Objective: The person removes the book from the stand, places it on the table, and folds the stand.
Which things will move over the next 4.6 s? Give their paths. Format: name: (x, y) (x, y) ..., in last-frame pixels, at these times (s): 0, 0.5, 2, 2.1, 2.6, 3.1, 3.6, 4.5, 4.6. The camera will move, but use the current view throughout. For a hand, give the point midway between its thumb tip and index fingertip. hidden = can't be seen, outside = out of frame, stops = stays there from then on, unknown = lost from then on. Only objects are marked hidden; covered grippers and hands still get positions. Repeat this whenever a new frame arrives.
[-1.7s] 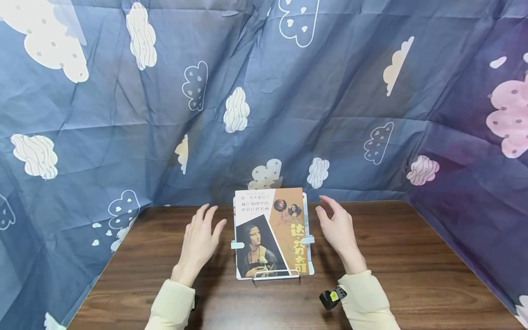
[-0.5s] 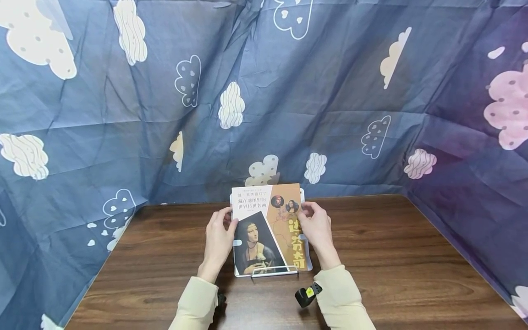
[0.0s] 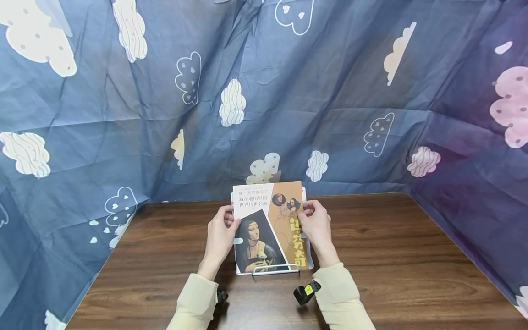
art book with portrait cover: (269, 226) (269, 223) (264, 180) (260, 178) (225, 179) (186, 203) (166, 231) (162, 259) (162, 261)
left hand: (245, 214) (245, 210) (234, 167) (230, 165) (193, 164) (153, 183) (136, 211) (137, 238) (139, 239)
right hand: (310, 209) (310, 205) (311, 170) (308, 168) (275, 174) (236, 195) (211, 220) (204, 237) (205, 238)

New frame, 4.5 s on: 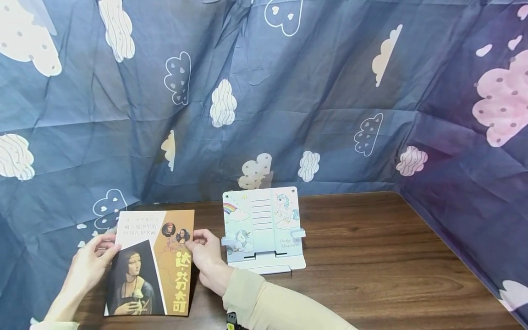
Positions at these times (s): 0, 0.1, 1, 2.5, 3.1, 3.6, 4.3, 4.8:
art book with portrait cover: (153, 262) (153, 263) (151, 282) (149, 293) (146, 296) (146, 290) stops
left hand: (126, 241) (128, 242) (133, 262) (136, 271) (135, 265) (147, 253) (191, 220) (224, 200)
right hand: (196, 239) (196, 240) (199, 257) (197, 262) (202, 251) (221, 225) (276, 181) (303, 181)

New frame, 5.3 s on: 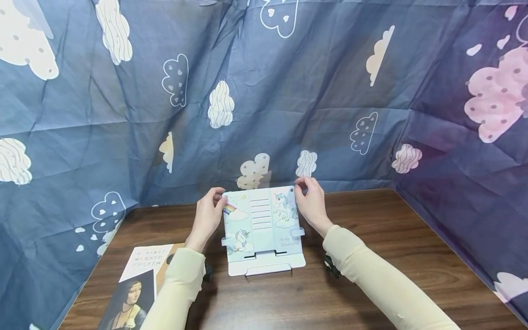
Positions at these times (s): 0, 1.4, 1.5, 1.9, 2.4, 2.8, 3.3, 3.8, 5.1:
left hand: (234, 194) (232, 199) (232, 201) (229, 208) (229, 219) (233, 229) (246, 244) (265, 250) (275, 248)
right hand: (304, 184) (291, 184) (290, 184) (284, 183) (273, 180) (263, 179) (254, 183) (246, 187) (251, 204)

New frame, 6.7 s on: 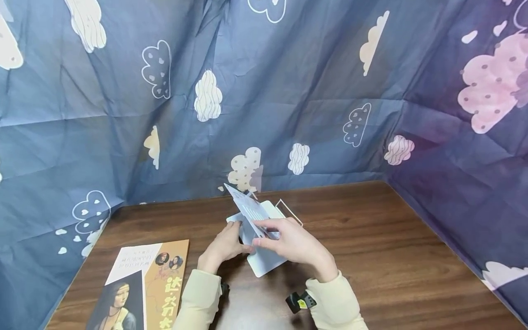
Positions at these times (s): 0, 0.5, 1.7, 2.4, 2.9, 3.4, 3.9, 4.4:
pale blue unicorn folding book stand: (258, 229) (269, 225) (274, 222) (269, 223) (261, 229) stops
left hand: (256, 236) (257, 235) (258, 244) (256, 240) (254, 232) (241, 201) (242, 210) (236, 220)
right hand: (261, 232) (284, 215) (293, 209) (286, 212) (271, 223) (259, 234) (256, 241) (284, 223)

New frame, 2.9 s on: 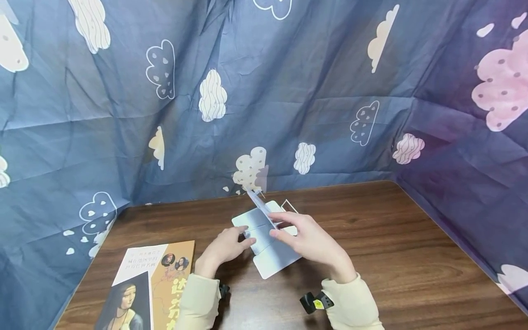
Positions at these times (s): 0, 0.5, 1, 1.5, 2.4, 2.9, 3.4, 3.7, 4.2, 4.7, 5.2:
pale blue unicorn folding book stand: (266, 230) (260, 229) (263, 228) (263, 232) (263, 237) (267, 239) stops
left hand: (260, 233) (247, 202) (247, 211) (241, 221) (237, 232) (241, 237) (243, 242) (243, 243) (244, 239) (243, 239) (244, 234)
right hand: (277, 225) (265, 236) (262, 243) (290, 225) (304, 210) (312, 221) (317, 225) (319, 228) (320, 228) (317, 227) (313, 220)

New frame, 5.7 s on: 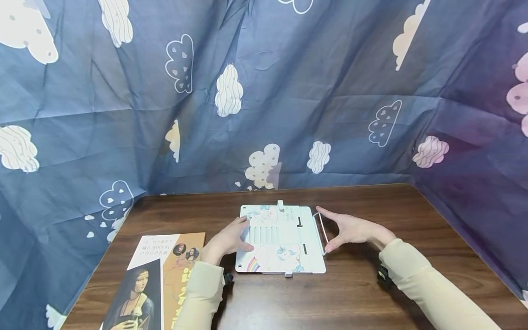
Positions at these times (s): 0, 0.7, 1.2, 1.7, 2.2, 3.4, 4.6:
right hand: (331, 227) (323, 228) (313, 233) (309, 235) (289, 216) (284, 215) (296, 267)

